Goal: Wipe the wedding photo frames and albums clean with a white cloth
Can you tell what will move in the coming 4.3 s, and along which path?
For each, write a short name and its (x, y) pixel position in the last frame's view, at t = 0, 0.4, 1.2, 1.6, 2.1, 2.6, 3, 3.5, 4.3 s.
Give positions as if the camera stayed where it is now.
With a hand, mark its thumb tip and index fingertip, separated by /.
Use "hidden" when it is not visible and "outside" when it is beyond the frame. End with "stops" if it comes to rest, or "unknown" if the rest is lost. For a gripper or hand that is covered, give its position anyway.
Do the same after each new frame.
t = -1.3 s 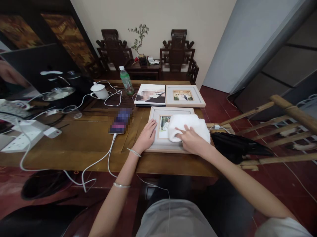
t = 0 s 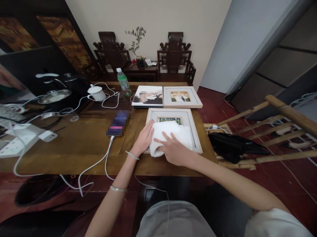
white cloth: (171, 138) (169, 112) (199, 126) (198, 139) (192, 137) (188, 115) (187, 134) (180, 125) (174, 139)
right hand: (168, 151)/(157, 151) (163, 122)/(158, 121) (195, 138)/(185, 136) (193, 151)/(182, 148) (189, 150)/(176, 146) (185, 126)/(176, 122) (184, 148)/(174, 145) (179, 137)/(168, 134) (169, 153)/(159, 152)

